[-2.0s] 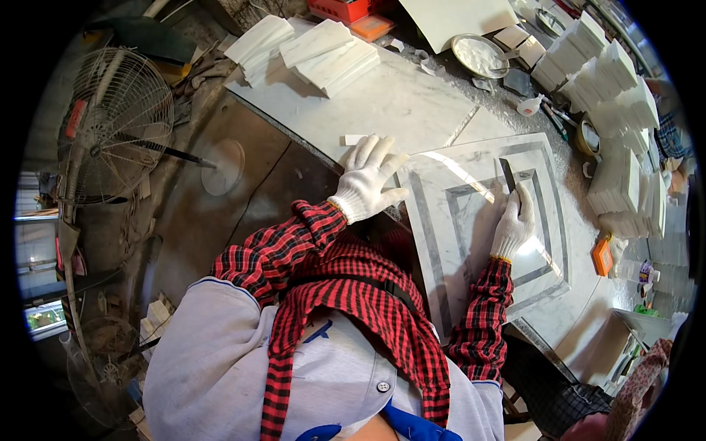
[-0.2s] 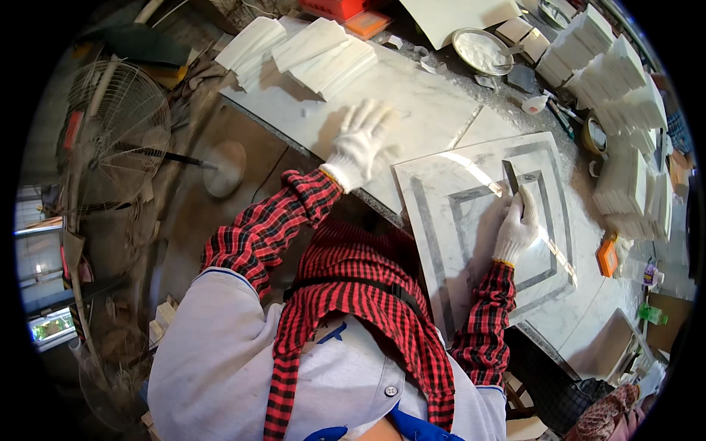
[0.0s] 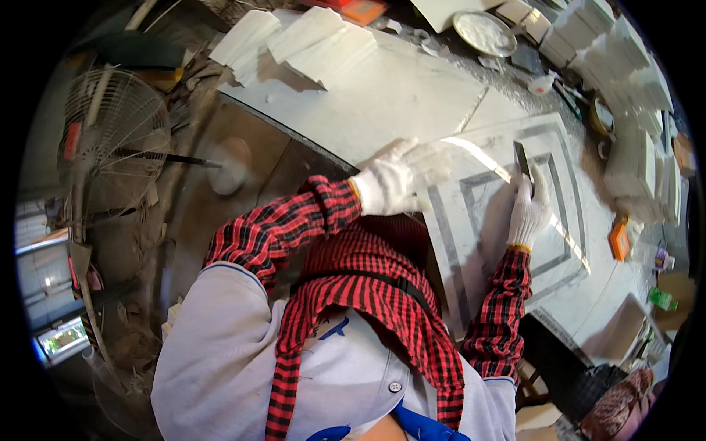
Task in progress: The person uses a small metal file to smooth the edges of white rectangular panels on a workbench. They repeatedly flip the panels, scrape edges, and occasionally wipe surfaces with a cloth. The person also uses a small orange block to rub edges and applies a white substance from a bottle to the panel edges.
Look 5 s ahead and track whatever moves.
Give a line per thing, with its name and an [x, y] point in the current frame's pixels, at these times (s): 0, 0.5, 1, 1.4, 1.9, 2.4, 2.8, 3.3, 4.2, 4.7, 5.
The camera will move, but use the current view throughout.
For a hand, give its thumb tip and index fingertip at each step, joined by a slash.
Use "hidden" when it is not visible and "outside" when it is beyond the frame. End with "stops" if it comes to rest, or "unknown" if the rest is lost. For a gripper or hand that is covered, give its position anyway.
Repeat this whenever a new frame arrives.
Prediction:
small flat metal file: [523, 161] [483, 177] [435, 176] [428, 185] [428, 191] [420, 190] [404, 191] [436, 176] [435, 171] [428, 170] [427, 172]
left hand: [426, 198]/[443, 161] [410, 177]/[435, 140] [400, 181]/[439, 147] [403, 190]/[439, 166] [409, 190]/[437, 168] [408, 194]/[438, 170] [413, 176]/[429, 129] [404, 167]/[419, 138] [400, 173]/[425, 144] [406, 179]/[424, 157] [405, 178]/[421, 158]
right hand: [525, 178]/[531, 169] [483, 197]/[486, 186] [440, 199]/[447, 182] [428, 202]/[439, 182] [423, 207]/[436, 189] [414, 206]/[429, 185] [402, 206]/[413, 188] [443, 199]/[448, 185] [455, 192]/[454, 179] [433, 180]/[441, 175] [437, 185]/[439, 177]

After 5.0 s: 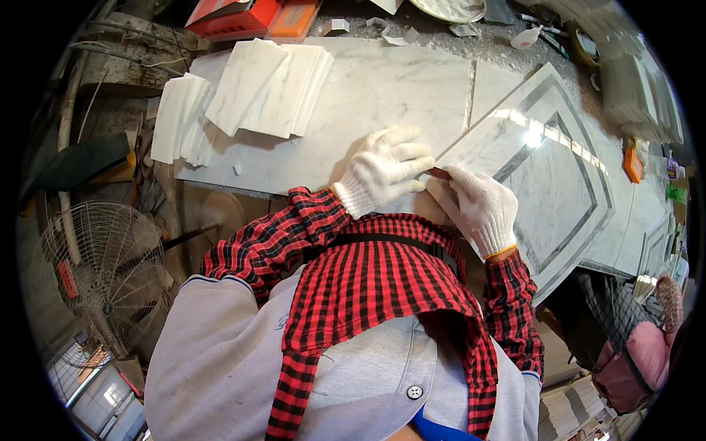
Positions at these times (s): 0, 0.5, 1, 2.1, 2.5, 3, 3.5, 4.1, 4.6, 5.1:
small flat metal file: [438, 173] [438, 173] [435, 167] [456, 168] [453, 185] [441, 181] [430, 173] [406, 180] [492, 180] [462, 214]
left hand: [418, 186]/[428, 161] [420, 185]/[427, 162] [410, 159]/[420, 134] [407, 157]/[423, 141] [404, 158]/[424, 145] [404, 165]/[425, 151] [415, 173]/[422, 146] [408, 183]/[408, 160] [408, 201]/[390, 196] [445, 213]/[436, 181]
right hand: [453, 184]/[452, 174] [456, 182]/[448, 170] [461, 179]/[456, 163] [474, 190]/[469, 170] [455, 212]/[464, 189] [437, 208]/[451, 182] [429, 201]/[441, 175] [410, 219]/[419, 183] [488, 213]/[490, 197] [481, 233]/[477, 226]

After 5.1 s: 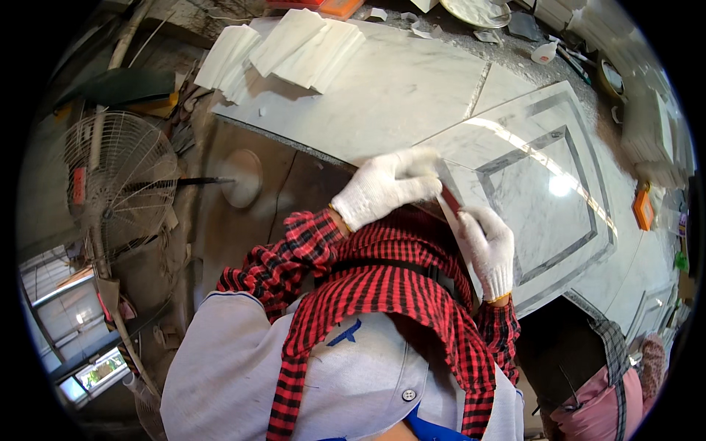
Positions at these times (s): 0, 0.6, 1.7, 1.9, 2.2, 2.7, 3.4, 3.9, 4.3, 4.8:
small flat metal file: [449, 196] [452, 196] [443, 175] stops
left hand: [429, 185]/[430, 159] [395, 188]/[396, 166] [413, 171]/[417, 143] stops
right hand: [464, 219]/[462, 214] [454, 208]/[459, 199] [443, 189]/[451, 168] [442, 190]/[451, 169] [440, 189]/[449, 170] [439, 188]/[448, 168] stops

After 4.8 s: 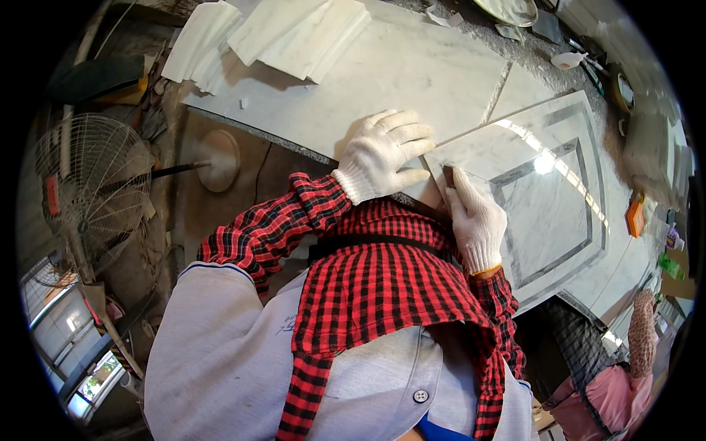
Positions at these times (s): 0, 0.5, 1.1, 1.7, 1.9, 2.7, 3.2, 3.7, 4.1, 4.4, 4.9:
small flat metal file: [449, 176] [449, 174] [448, 172] [457, 183] [447, 179] [444, 183] [443, 181] [445, 182] [446, 181] [435, 180] [450, 177]
right hand: [451, 191]/[456, 167] [451, 187]/[455, 163] [456, 189]/[454, 165] [458, 199]/[465, 176] [446, 195]/[457, 175] [438, 197]/[454, 180] [437, 194]/[453, 175] [440, 199]/[455, 177] [441, 196]/[456, 176] [433, 196]/[444, 172] [445, 191]/[458, 170]

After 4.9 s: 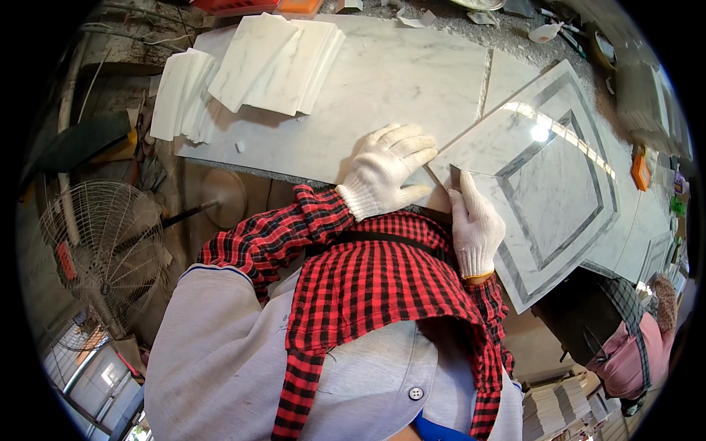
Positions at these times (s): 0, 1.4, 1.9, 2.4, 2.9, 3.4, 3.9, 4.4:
small flat metal file: [456, 178] [463, 174] [460, 175] [462, 170] [455, 175] [457, 174] [526, 165] [506, 165]
left hand: [425, 187]/[432, 152] [425, 186]/[433, 153] [425, 185]/[430, 152] [422, 186]/[430, 151] [422, 187]/[431, 151] [422, 186]/[431, 151] [421, 190]/[430, 139] [443, 204]/[467, 171]
right hand: [453, 193]/[462, 169] [472, 190]/[471, 169] [470, 188]/[466, 166] [471, 185]/[468, 162] [466, 187]/[462, 166] [466, 188]/[462, 167] [523, 181]/[529, 160] [506, 181]/[512, 160]

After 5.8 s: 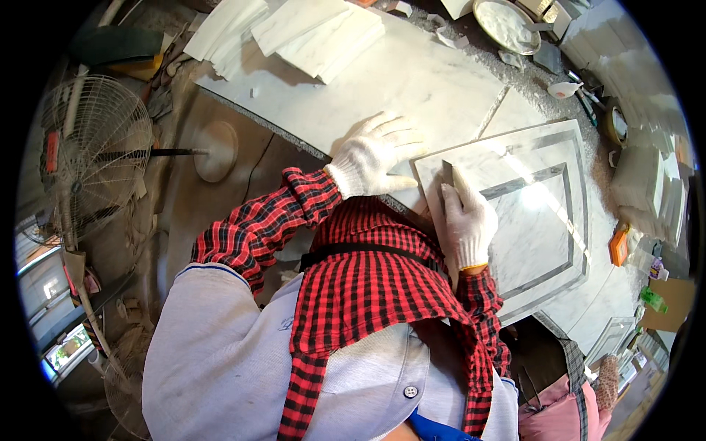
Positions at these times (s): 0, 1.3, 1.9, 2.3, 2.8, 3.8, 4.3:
small flat metal file: [447, 173] [491, 191] [442, 178] [439, 181] [426, 171] [485, 213] [481, 210]
left hand: [411, 179]/[424, 147] [409, 214]/[433, 181] [390, 176]/[409, 154] [398, 166]/[409, 142] [399, 162]/[410, 142] [408, 209]/[431, 195] [404, 213]/[425, 184]
right hand: [448, 188]/[454, 169] [483, 204]/[499, 190] [441, 195]/[454, 169] [436, 197]/[448, 176] [427, 188]/[435, 165] [473, 224]/[493, 211] [469, 224]/[491, 211]

